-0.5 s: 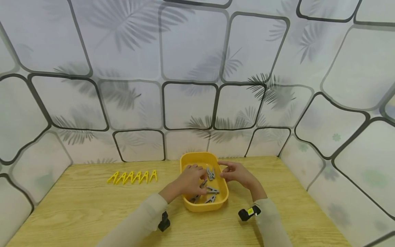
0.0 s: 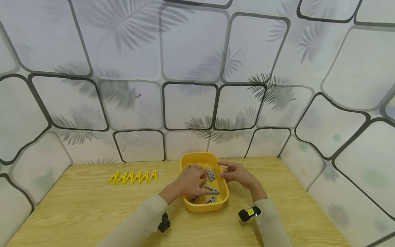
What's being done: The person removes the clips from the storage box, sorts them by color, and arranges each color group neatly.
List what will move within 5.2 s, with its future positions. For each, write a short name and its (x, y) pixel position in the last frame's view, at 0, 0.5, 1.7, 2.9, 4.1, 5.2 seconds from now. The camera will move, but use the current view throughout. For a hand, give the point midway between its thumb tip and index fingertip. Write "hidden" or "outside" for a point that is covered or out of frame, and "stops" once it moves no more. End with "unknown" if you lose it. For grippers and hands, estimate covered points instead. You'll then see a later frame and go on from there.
gray clothes clip: (203, 184) (201, 183) (157, 167) (107, 187) (106, 192) (108, 190)
left hand: (204, 185) (202, 184) (156, 167) (106, 189) (105, 198) (117, 181)

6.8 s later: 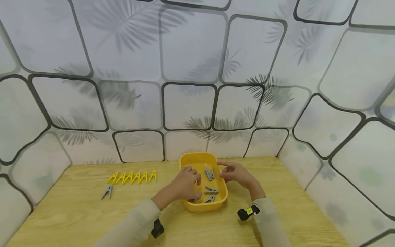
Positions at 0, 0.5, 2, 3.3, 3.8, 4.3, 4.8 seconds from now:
gray clothes clip: (194, 200) (197, 196) (195, 192) (174, 166) (135, 172) (121, 182) (118, 189)
left hand: (199, 190) (198, 197) (190, 193) (171, 170) (133, 177) (118, 188) (117, 193)

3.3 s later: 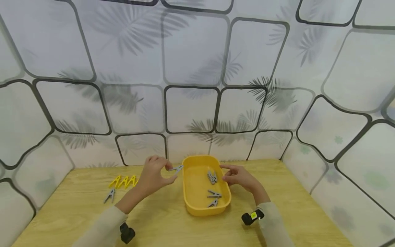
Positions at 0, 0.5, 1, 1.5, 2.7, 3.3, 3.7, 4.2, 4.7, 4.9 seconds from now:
gray clothes clip: (177, 169) (138, 176) (123, 185) (121, 192) stops
left hand: (174, 173) (135, 180) (120, 191) (119, 196) (120, 200) (121, 200) (122, 198) (134, 189) (152, 183) (163, 181)

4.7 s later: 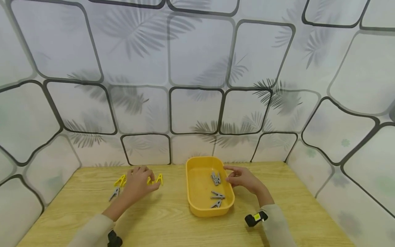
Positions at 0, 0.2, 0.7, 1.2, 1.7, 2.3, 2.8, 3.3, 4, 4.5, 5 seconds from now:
gray clothes clip: (218, 196) (218, 196) (218, 196) (218, 196) (218, 196) (218, 196) (218, 196) (218, 195) (218, 191) (217, 187) (208, 179)
left hand: (156, 183) (167, 181) (195, 180) (211, 186) (214, 191) (214, 195) (213, 197) (213, 196) (213, 192) (213, 189) (203, 182)

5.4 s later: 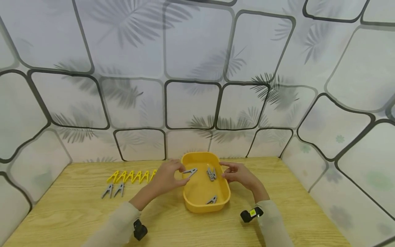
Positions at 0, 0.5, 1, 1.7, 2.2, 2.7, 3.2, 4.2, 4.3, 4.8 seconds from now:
gray clothes clip: (191, 173) (169, 167) (146, 170) (131, 179) (129, 185) (128, 189) (129, 190) hidden hidden hidden
left hand: (187, 176) (165, 172) (143, 174) (128, 184) (128, 189) (127, 193) (128, 196) (148, 180) (154, 178) (184, 170)

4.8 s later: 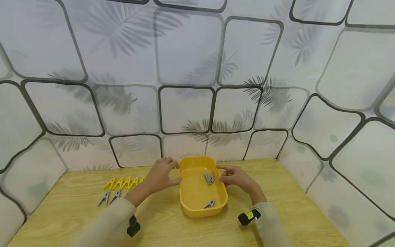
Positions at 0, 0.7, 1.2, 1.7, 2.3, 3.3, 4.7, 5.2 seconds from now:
gray clothes clip: (207, 179) (207, 179) (207, 179) (207, 179) (205, 180) (201, 176) (144, 175) (138, 186)
left hand: (180, 174) (200, 175) (205, 174) (206, 173) (204, 176) (197, 176) (139, 179) (132, 192)

